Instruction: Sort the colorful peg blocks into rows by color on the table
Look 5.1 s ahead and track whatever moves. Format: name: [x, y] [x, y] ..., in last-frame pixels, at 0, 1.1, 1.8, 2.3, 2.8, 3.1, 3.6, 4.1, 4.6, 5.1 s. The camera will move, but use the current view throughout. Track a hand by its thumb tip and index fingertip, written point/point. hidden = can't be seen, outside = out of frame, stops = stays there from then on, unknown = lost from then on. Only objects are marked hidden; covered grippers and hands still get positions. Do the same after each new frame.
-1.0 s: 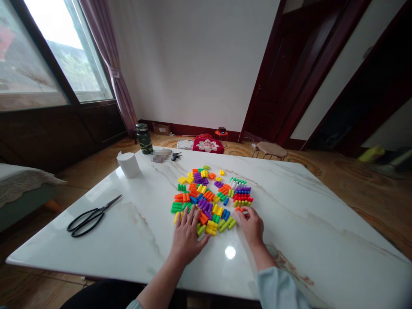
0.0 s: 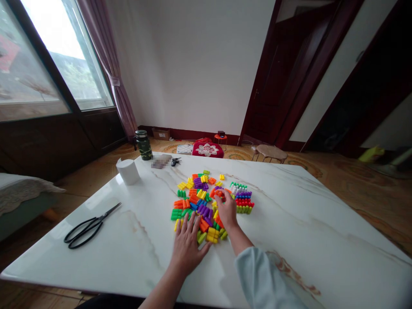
orange peg block: [219, 195] [240, 216] stops
orange peg block: [193, 193] [193, 193] [193, 193] [194, 194] [195, 195] [195, 195] [196, 215] [193, 253] [189, 261] [187, 263]
green peg block: hidden hidden hidden hidden hidden hidden hidden [214, 254] [205, 257] [203, 265]
purple peg block: hidden hidden hidden hidden hidden hidden hidden [226, 257] [220, 258] [216, 268]
left hand: [208, 241]/[201, 216] [209, 242]/[201, 216] [203, 236]/[203, 219] [193, 194]/[195, 186] [198, 195]/[196, 189] [197, 194]/[197, 188] [198, 212]/[199, 222] [193, 248]/[195, 257] [192, 258]/[195, 251] [203, 264]/[194, 258]
right hand: [216, 195]/[217, 192] [246, 219]/[250, 216] [251, 228]/[250, 226] [250, 229]/[248, 227] [249, 228]/[248, 228] [249, 228]/[248, 227] [247, 224]/[247, 224] [214, 253]/[216, 248] [212, 257]/[213, 249] [208, 266]/[209, 262]

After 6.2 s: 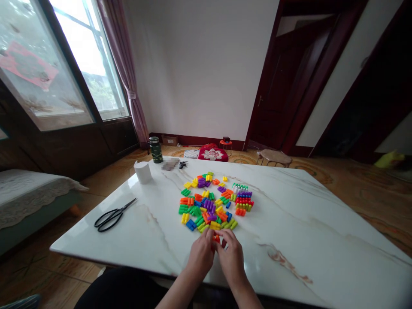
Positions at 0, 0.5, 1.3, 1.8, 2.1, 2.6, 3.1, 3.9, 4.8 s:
orange peg block: [216, 238] [256, 220] [250, 215] stops
left hand: [209, 247]/[218, 240] [214, 241]/[213, 217] [217, 245]/[213, 215] [218, 244]/[213, 215] [218, 243]/[213, 215] [218, 241]/[213, 215] [218, 240]/[213, 215] [214, 240]/[214, 218] [212, 241]/[214, 219]
right hand: [215, 240]/[213, 233] [261, 219]/[257, 217] [254, 217]/[255, 210] [259, 217]/[263, 211] [264, 212]/[269, 211] [229, 221]/[230, 217] [229, 245]/[229, 243] [232, 251]/[228, 246] [233, 252]/[228, 245]

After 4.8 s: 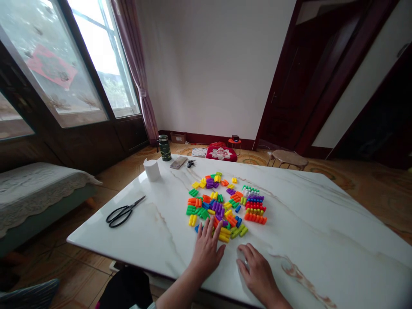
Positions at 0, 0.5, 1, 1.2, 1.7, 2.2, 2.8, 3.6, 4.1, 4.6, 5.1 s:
yellow peg block: [224, 235] [224, 235] [224, 235] [224, 235] [224, 235] [226, 229] [222, 224] [234, 228] [258, 232] [253, 223] [250, 222]
left hand: [220, 245]/[222, 222] [220, 246]/[223, 223] [219, 245]/[224, 223] [218, 243]/[223, 222] [206, 232]/[198, 210] [205, 214]/[199, 202] [207, 216]/[203, 205] stops

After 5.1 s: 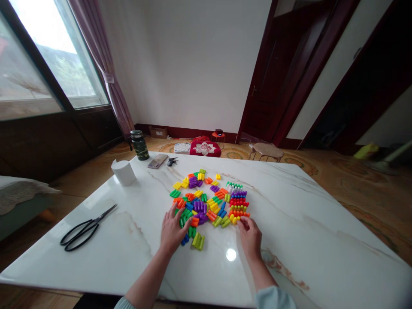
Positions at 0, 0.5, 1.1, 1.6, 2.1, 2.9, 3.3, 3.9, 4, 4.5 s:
yellow peg block: [214, 207] [214, 207] [210, 202] [228, 244] [235, 241] [248, 233] [248, 222] stops
left hand: [190, 218]/[186, 209] [190, 218]/[186, 209] [190, 218]/[186, 209] [190, 217]/[185, 209] [204, 233]/[203, 216] [206, 237]/[209, 224] stops
right hand: [240, 220]/[241, 219] [220, 208]/[215, 204] [214, 205]/[212, 202] [233, 246]/[225, 237] [237, 243]/[230, 232] [248, 234]/[246, 228] [248, 225]/[251, 217] [246, 223]/[250, 219] [247, 223]/[250, 219] [227, 241]/[225, 231]

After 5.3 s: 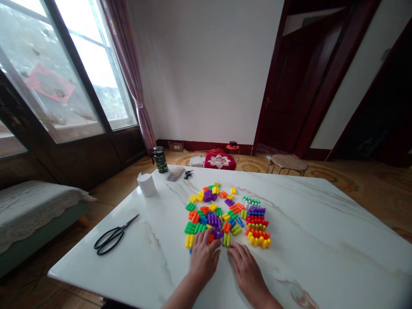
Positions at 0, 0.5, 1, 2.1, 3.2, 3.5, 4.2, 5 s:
purple peg block cluster: [210, 197] [211, 193] hidden [208, 202] [210, 207] [207, 212] [204, 208] [204, 208]
left hand: [218, 251]/[222, 245] [217, 204]/[216, 192] [220, 198]/[217, 188] [209, 206]/[211, 200] [210, 200]/[209, 199] [213, 212]/[212, 209] [213, 235]/[214, 225] [203, 220]/[203, 212]

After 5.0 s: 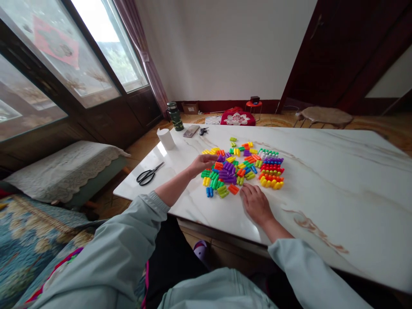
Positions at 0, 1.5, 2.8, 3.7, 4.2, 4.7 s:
left hand: [218, 163]/[219, 159] [217, 170]/[218, 163] [207, 165]/[203, 160] [211, 168]/[204, 161] [211, 167]/[204, 161] [207, 164]/[203, 160]
right hand: [245, 195]/[240, 190] [246, 195]/[240, 189] [249, 190]/[242, 187] [237, 148]/[241, 146] [238, 157]/[233, 154] [235, 186]/[235, 177]

